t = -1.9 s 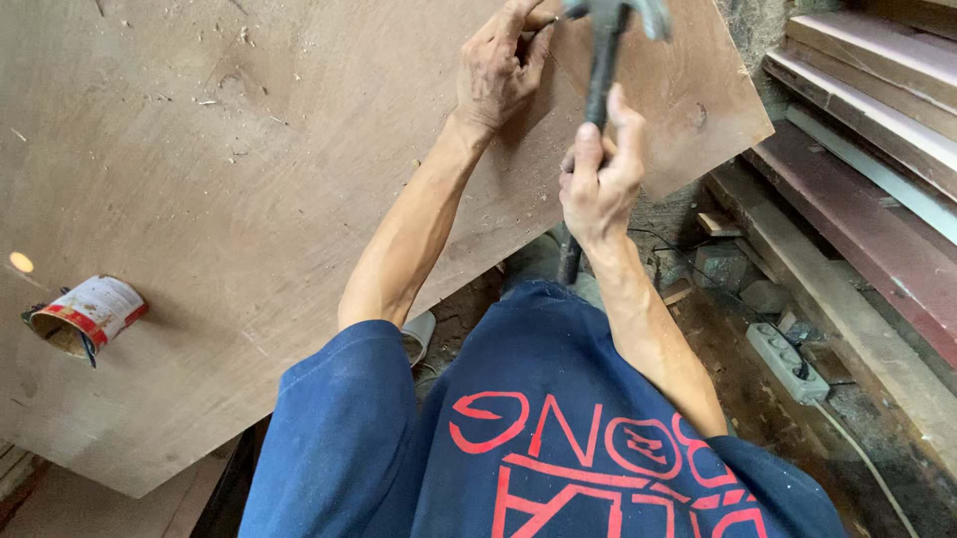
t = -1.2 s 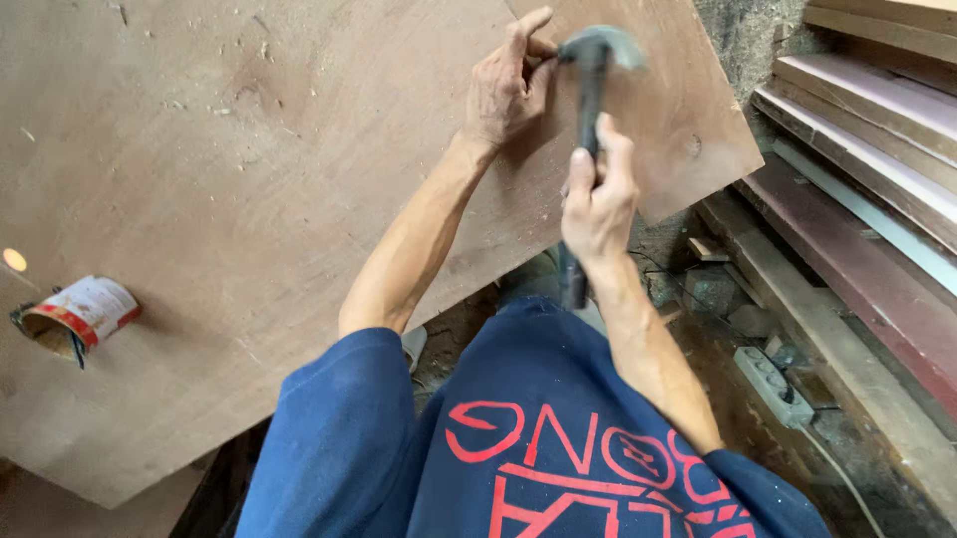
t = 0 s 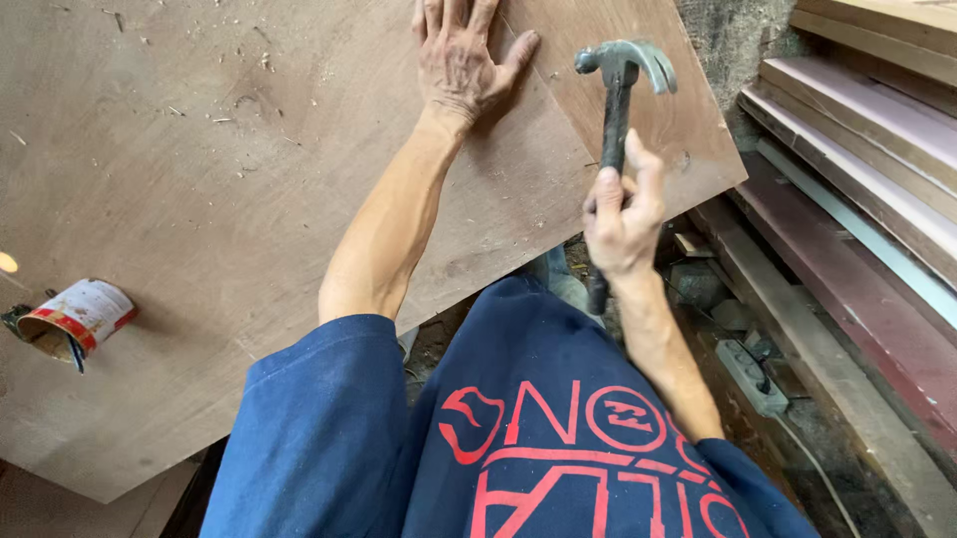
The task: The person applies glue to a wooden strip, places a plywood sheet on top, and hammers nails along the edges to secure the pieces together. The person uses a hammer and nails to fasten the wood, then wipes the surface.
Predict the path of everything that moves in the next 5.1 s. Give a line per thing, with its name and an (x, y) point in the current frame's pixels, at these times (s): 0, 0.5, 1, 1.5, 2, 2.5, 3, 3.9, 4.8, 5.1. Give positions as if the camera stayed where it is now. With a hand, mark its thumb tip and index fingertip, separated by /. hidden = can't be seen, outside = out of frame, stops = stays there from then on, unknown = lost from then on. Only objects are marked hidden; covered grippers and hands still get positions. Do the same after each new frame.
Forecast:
claw hammer with dark handle: (613, 142) (599, 150) (572, 162) (561, 151) (639, 196) (648, 259) (614, 176) (492, 9) outside outside
right hand: (610, 164)/(622, 130) (600, 162)/(609, 133) (578, 170)/(586, 147) (576, 179)/(595, 156) (620, 230)/(645, 200) (634, 281)/(660, 253) (604, 195)/(625, 161) (492, 36)/outside (501, 10)/outside (499, 6)/outside

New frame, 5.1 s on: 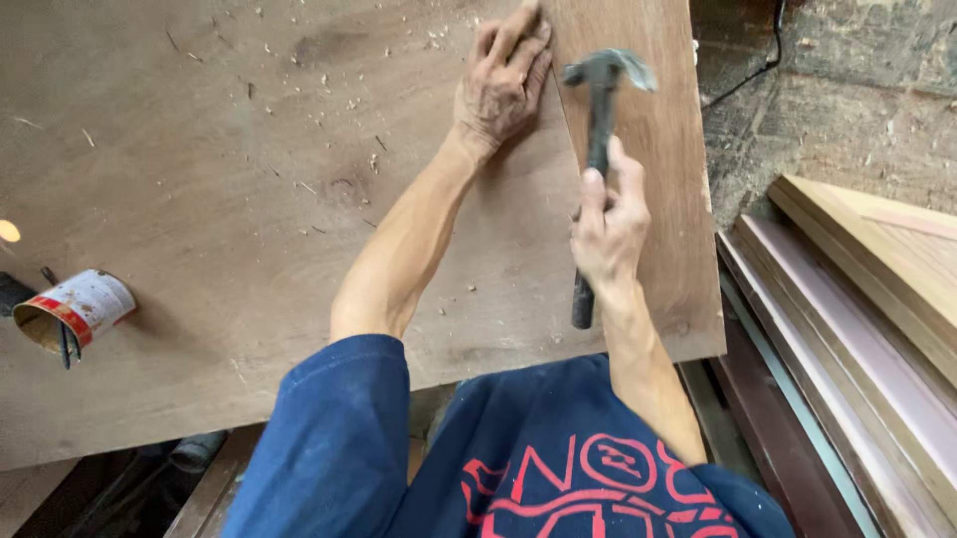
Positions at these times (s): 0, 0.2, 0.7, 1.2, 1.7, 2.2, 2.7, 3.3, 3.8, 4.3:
claw hammer with dark handle: (597, 152) (585, 151) (613, 141) (593, 165) (551, 226) (538, 218) (532, 205) (558, 178) (568, 44) outside
small metal nail: hidden hidden hidden hidden hidden hidden (394, 123) outside outside outside
left hand: (550, 57)/(550, 24) (550, 58)/(551, 30) (547, 50)/(546, 22) (543, 49)/(545, 19) (387, 133)/(372, 124) (377, 131)/(367, 136) (397, 125)/(393, 123) outside outside outside
right hand: (607, 175)/(627, 147) (595, 176)/(615, 149) (593, 177)/(615, 153) (583, 181)/(606, 151) (545, 247)/(564, 211) (531, 232)/(551, 196) (526, 220)/(546, 183) (549, 195)/(570, 161) (555, 76)/(578, 33) outside

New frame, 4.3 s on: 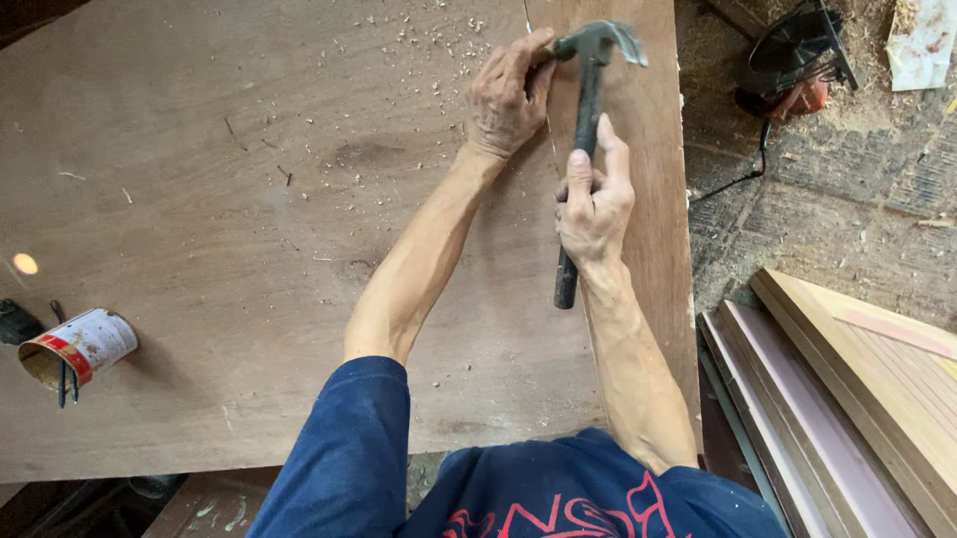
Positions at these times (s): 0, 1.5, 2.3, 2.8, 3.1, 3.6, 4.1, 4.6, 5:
claw hammer with dark handle: (585, 131) (575, 143) (501, 250) (465, 262) (473, 249) (471, 222) (479, 164) outside outside
small metal nail: hidden hidden hidden hidden (251, 112) outside outside outside hidden
left hand: (553, 63)/(544, 32) (532, 36)/(521, 8) (376, 151)/(356, 136) (244, 135)/(249, 140) (259, 117)/(261, 124) outside outside outside outside
right hand: (578, 157)/(602, 118) (570, 162)/(591, 132) (501, 260)/(516, 226) (460, 272)/(476, 240) (469, 259)/(484, 227) (464, 235)/(475, 202) (475, 177)/(484, 141) outside outside

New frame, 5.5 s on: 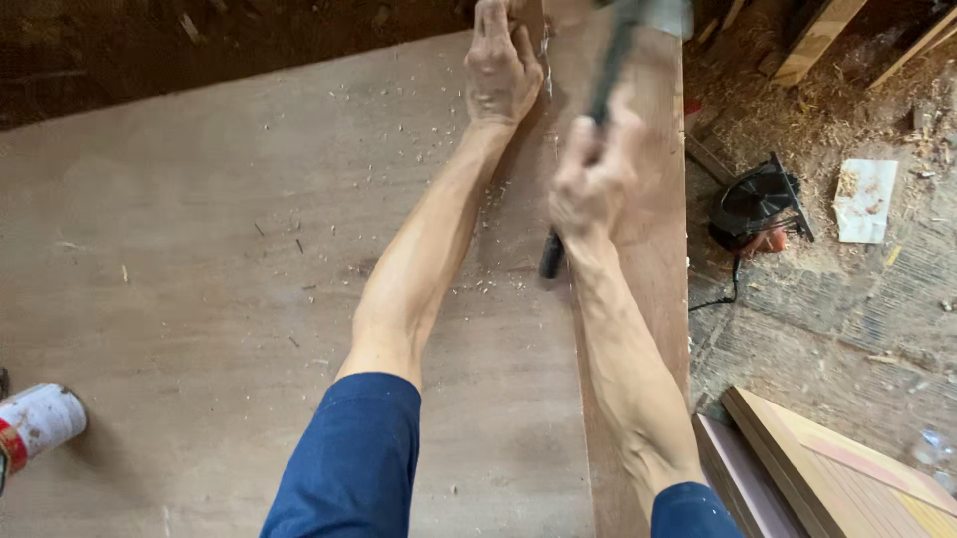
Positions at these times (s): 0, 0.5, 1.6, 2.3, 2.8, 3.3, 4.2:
claw hammer with dark handle: (601, 102) (582, 105) (604, 184) (533, 438) (544, 536) outside (693, 537)
small metal nail: hidden hidden hidden hidden hidden (361, 366) (608, 461)
left hand: (511, 23)/outside (512, 21)/outside (499, 177)/(500, 139) (413, 438)/(394, 429) (331, 349)/(333, 344) (362, 371)/(351, 366) (611, 467)/(605, 459)
right hand: (585, 118)/(612, 81) (570, 118)/(587, 87) (595, 209)/(614, 183) (532, 449)/(540, 422) outside/(554, 519) outside/(580, 537) outside/(698, 519)

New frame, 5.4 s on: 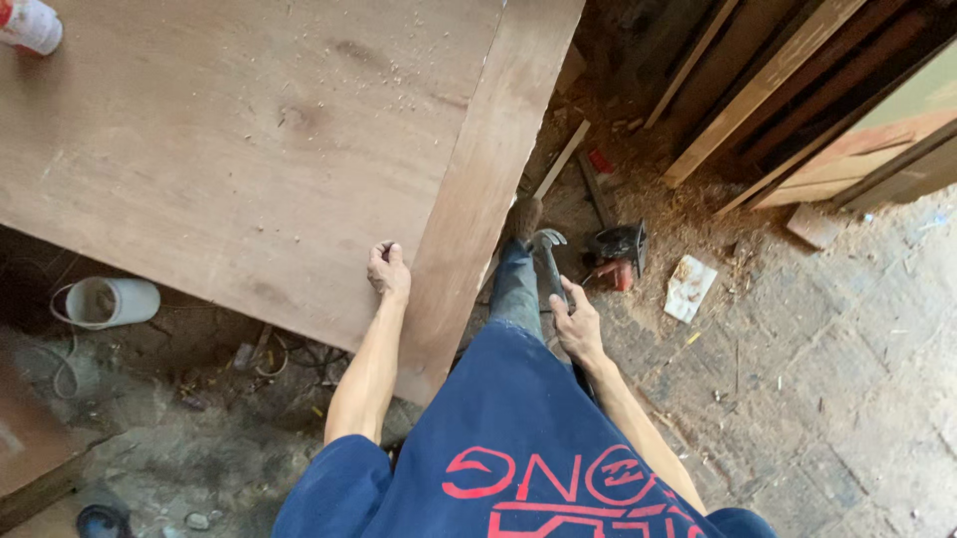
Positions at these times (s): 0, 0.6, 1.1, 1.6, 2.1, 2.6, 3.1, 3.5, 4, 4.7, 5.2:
claw hammer with dark handle: (556, 284) (613, 233) (592, 226) (565, 273) (556, 263) (621, 215) (660, 172) (641, 181) (639, 169) (637, 174) (649, 152)
small metal nail: (390, 245) (529, 180) (506, 199) hidden hidden hidden (566, 163) (571, 158) (587, 157) hidden hidden
left hand: (398, 242)/(394, 241) (533, 182)/(529, 176) (510, 206)/(503, 198) (416, 270)/(400, 266) (350, 310)/(336, 306) (471, 231)/(457, 220) (568, 161)/(563, 158) (574, 162)/(562, 152) (592, 159)/(572, 143) (577, 164)/(564, 153) (569, 184)/(550, 176)
right hand: (554, 297)/(563, 276) (611, 248)/(620, 224) (592, 246)/(602, 220) (570, 293)/(572, 264) (557, 278)/(551, 250) (618, 233)/(622, 200) (653, 190)/(661, 163) (642, 201)/(648, 172) (651, 190)/(651, 165) (652, 187)/(645, 164) (664, 173)/(662, 147)

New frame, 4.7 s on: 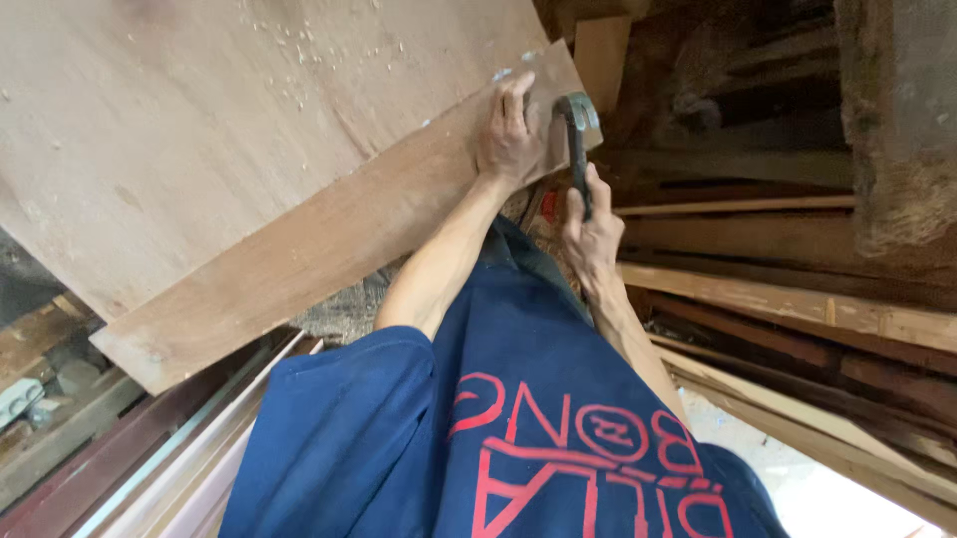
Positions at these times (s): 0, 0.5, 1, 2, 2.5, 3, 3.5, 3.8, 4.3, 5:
claw hammer with dark handle: (579, 170) (608, 161) (617, 131) (544, 122) (512, 136) (497, 111) (605, 147) (571, 150) (541, 123) (559, 148)
small metal nail: hidden hidden hidden hidden hidden hidden (482, 116) (498, 82) (494, 76) hidden
left hand: (534, 98)/(531, 73) (509, 116)/(496, 88) (494, 116)/(486, 87) outside outside outside (484, 116)/(485, 107) (495, 85)/(495, 77) (497, 78)/(486, 56) (461, 69)/(435, 32)
right hand: (580, 196)/(594, 167) (602, 195)/(623, 166) (589, 167)/(609, 137) (539, 136)/(551, 114) (513, 153)/(517, 138) (502, 131)/(503, 107) (599, 165)/(606, 148) (568, 172)/(574, 154) (541, 148)/(549, 122) (547, 170)/(559, 144)

